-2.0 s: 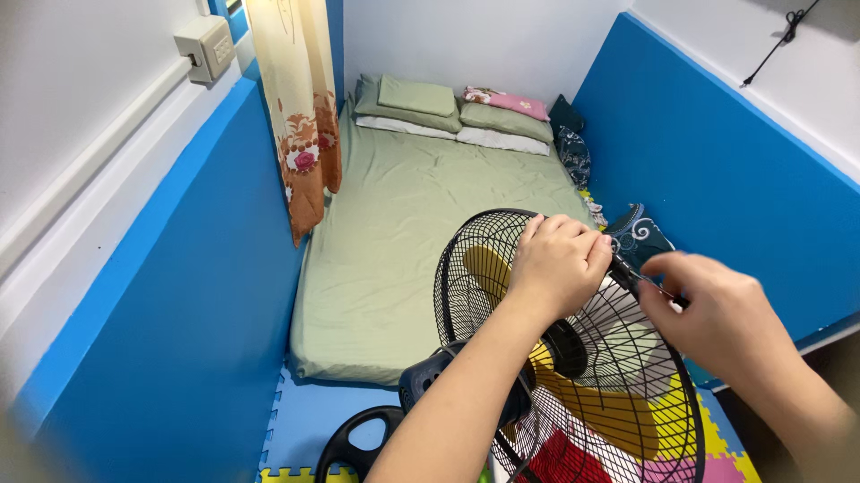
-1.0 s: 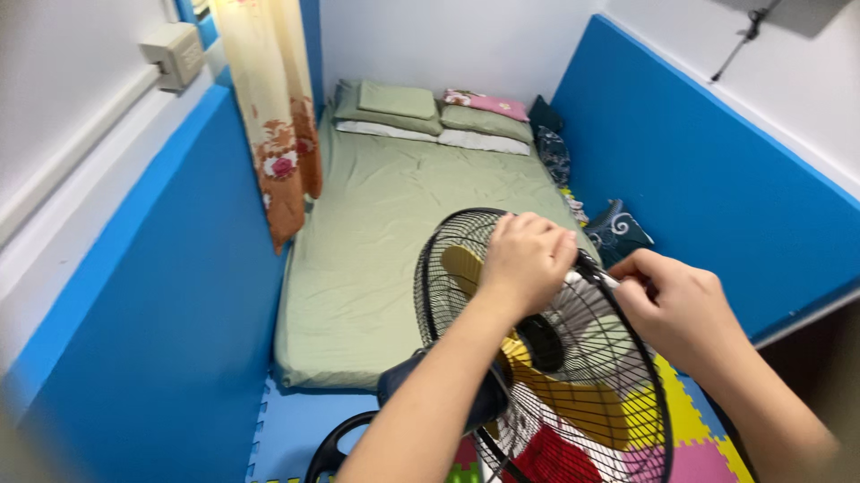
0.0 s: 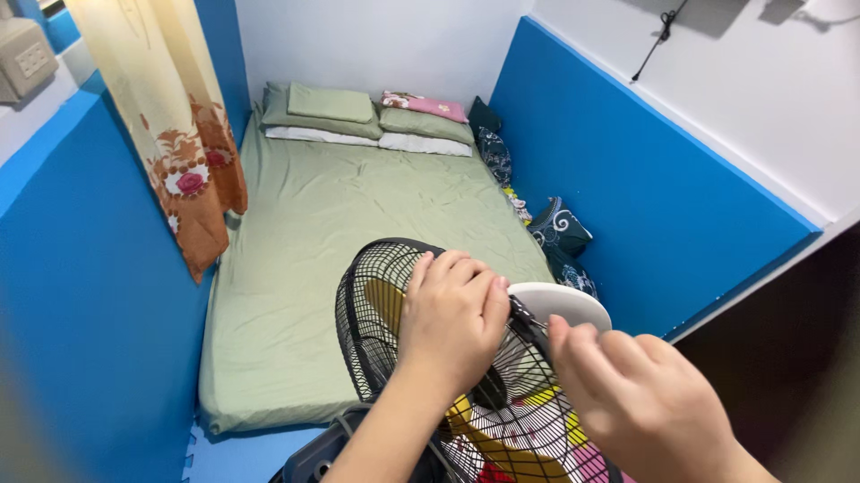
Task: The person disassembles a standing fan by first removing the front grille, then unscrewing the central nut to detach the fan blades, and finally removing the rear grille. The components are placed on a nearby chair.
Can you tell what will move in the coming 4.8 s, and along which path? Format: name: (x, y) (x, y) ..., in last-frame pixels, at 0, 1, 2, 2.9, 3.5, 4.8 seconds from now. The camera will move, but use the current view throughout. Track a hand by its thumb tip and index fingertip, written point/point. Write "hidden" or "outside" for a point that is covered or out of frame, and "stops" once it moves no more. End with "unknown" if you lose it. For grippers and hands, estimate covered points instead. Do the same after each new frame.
round black wire front grille: (492, 382) (491, 395) stops
small black-handled screwdriver: (540, 326) (585, 353) (561, 337) (554, 325) (555, 330) (549, 341)
right hand: (576, 354)/(561, 315) (564, 348)/(578, 323) (572, 350)/(566, 331) (571, 340)/(578, 324) (587, 359)/(570, 330) (546, 353)/(550, 328)

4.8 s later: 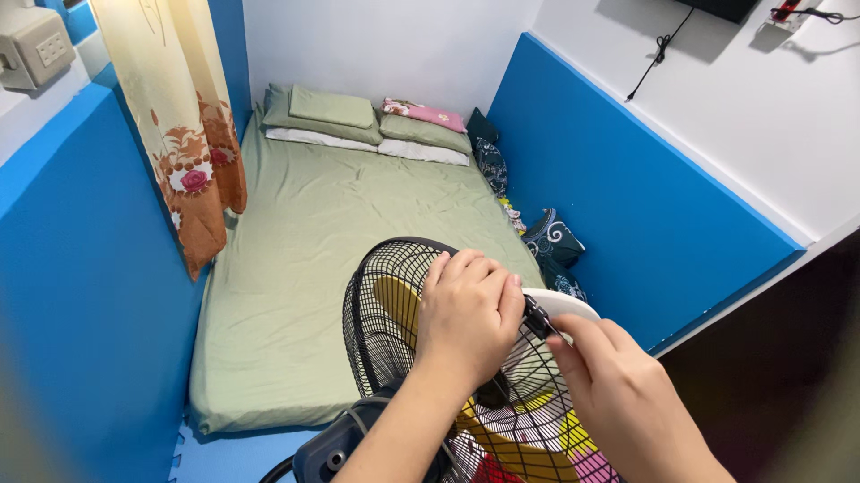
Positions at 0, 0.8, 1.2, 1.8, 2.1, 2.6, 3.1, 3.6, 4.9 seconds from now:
small black-handled screwdriver: (559, 334) (552, 324) (587, 344) (558, 327) (568, 337) (564, 331) (569, 337) (569, 331) (569, 338)
right hand: (556, 345)/(560, 323) (565, 348)/(566, 319) (568, 336)/(570, 325) (579, 350)/(571, 324) (574, 349)/(568, 334) (583, 355)/(576, 327) (579, 350)/(580, 333) (594, 351)/(576, 318) (577, 354)/(587, 338)

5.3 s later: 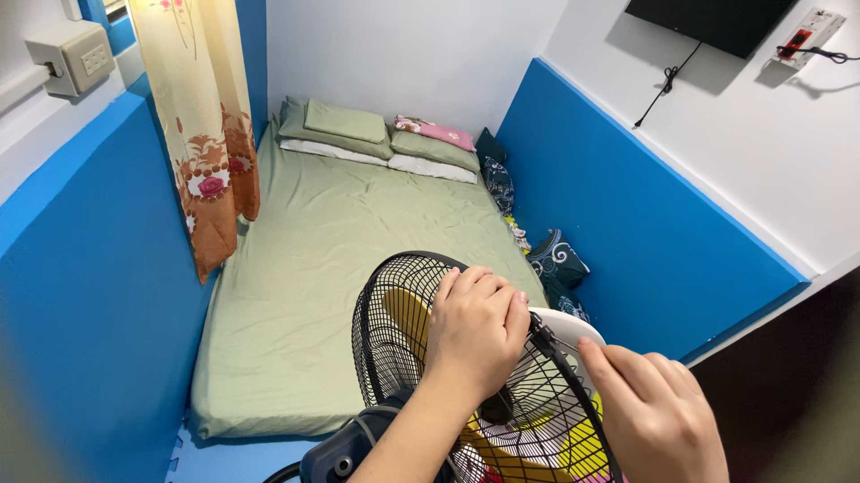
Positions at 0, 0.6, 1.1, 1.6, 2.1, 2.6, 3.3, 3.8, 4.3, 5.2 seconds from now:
right hand: (599, 374)/(589, 339) (594, 366)/(588, 343) (584, 364)/(588, 340) (579, 366)/(582, 349) (584, 371)/(583, 339) (572, 369)/(583, 354) (577, 364)/(580, 340) (586, 364)/(578, 339) (577, 376)/(573, 342) (579, 377)/(575, 351)

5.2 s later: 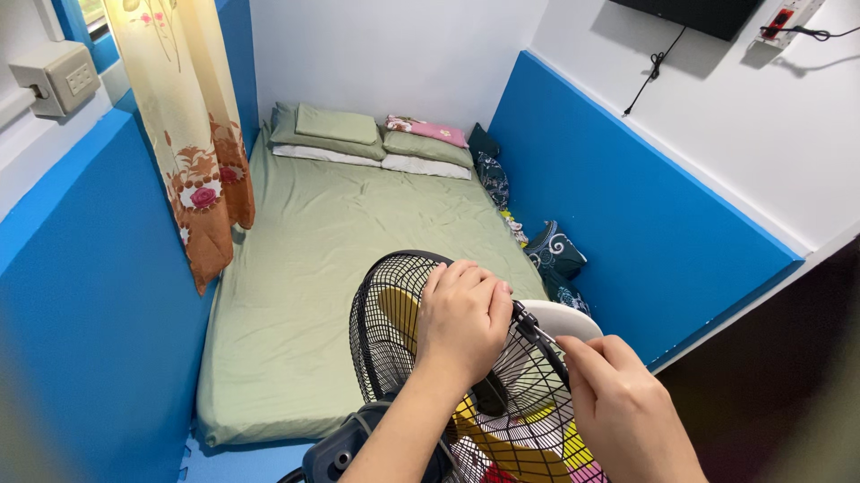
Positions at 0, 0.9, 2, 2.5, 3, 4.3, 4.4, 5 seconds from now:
black standing fan with yellow blades: (449, 397) (448, 400) (447, 398) (448, 398) (448, 398) (453, 421) (451, 416) (421, 405)
small black-handled screwdriver: (554, 341) (552, 340) (552, 340) (569, 342) (558, 340) (589, 414) (583, 403) (574, 403)
left hand: (504, 287)/(501, 292) (506, 289)/(502, 294) (503, 287)/(504, 292) (503, 289)/(501, 296) (504, 287)/(502, 294) (451, 353)/(449, 316) (383, 383)/(381, 342) (386, 460)/(365, 431)
right hand: (567, 361)/(562, 336) (570, 360)/(567, 344) (568, 357)/(570, 345) (576, 362)/(572, 330) (571, 351)/(571, 342) (562, 399)/(604, 420) (562, 394)/(604, 412) (545, 395)/(587, 401)

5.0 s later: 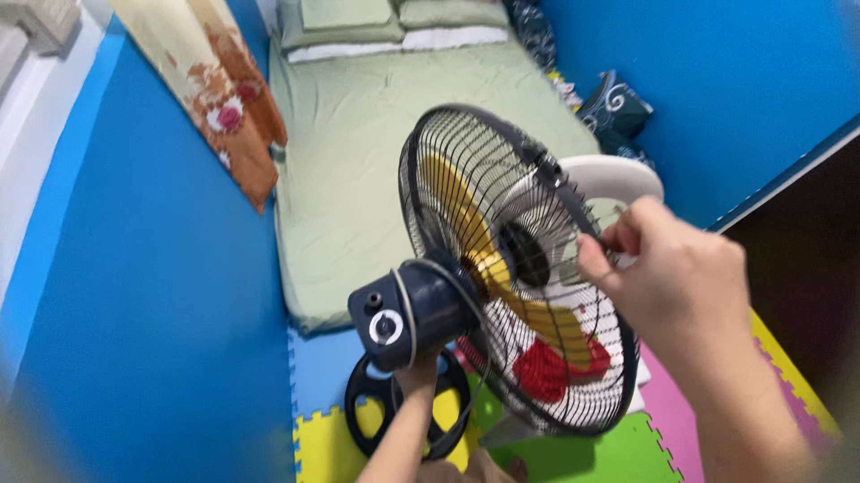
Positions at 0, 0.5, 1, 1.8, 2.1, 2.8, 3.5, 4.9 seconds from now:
black standing fan with yellow blades: (464, 284) (476, 282) (458, 269) (447, 259) (462, 262) (469, 257) (446, 266) (412, 275)
round black wire front grille: (527, 255) (536, 258) (546, 268) (503, 276) (492, 277) (484, 280) (481, 288) (623, 329)
small black-handled screwdriver: (611, 246) (616, 260) (619, 273) (624, 228) (631, 220) (681, 209) (653, 239) (795, 324)
left hand: (444, 339)/(421, 319) (448, 335)/(430, 312) (426, 307)/(427, 286) (363, 290)/(356, 278) (410, 335)/(399, 312) (438, 309)/(407, 292) (402, 309)/(393, 303) (534, 399)/(546, 385)
right hand: (579, 243)/(626, 241) (580, 244)/(635, 252) (535, 280)/(604, 288) (545, 266)/(604, 270) (560, 210)/(596, 220) (508, 220)/(521, 211) (518, 244)/(535, 228) (769, 309)/(773, 304)

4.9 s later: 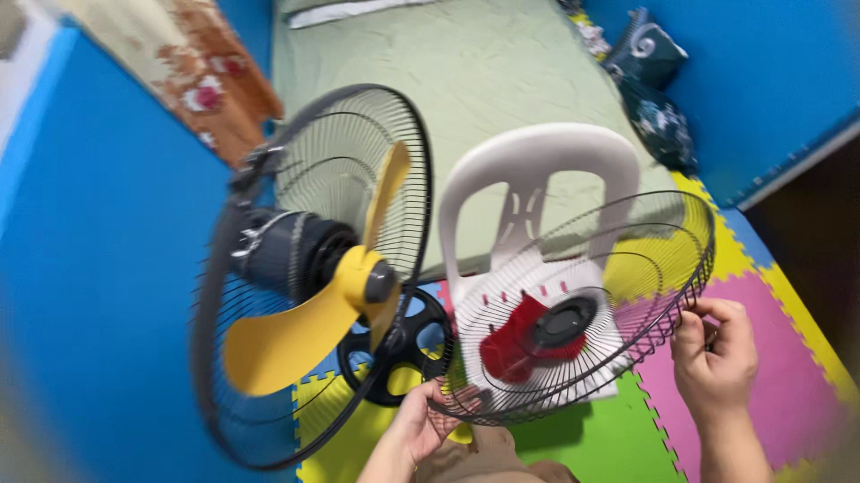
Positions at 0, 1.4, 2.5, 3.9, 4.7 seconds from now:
black standing fan with yellow blades: (316, 275) (316, 275) (316, 275) (320, 258) (315, 254)
round black wire front grille: (567, 318) (529, 367) (542, 352) stops
small black-handled screwdriver: (711, 335) (740, 429) (540, 368) (517, 405) hidden
red cloth: (527, 341) (732, 350) (509, 330) stops
left hand: (442, 394)/(461, 379) (469, 401)/(457, 399) (506, 412)/(504, 399) (344, 293)/(356, 284) (342, 289)/(354, 273)
right hand: (686, 315)/(695, 308) (755, 407)/(766, 392) (530, 343)/(540, 339) (364, 289)/(396, 264) (363, 298)/(390, 260)

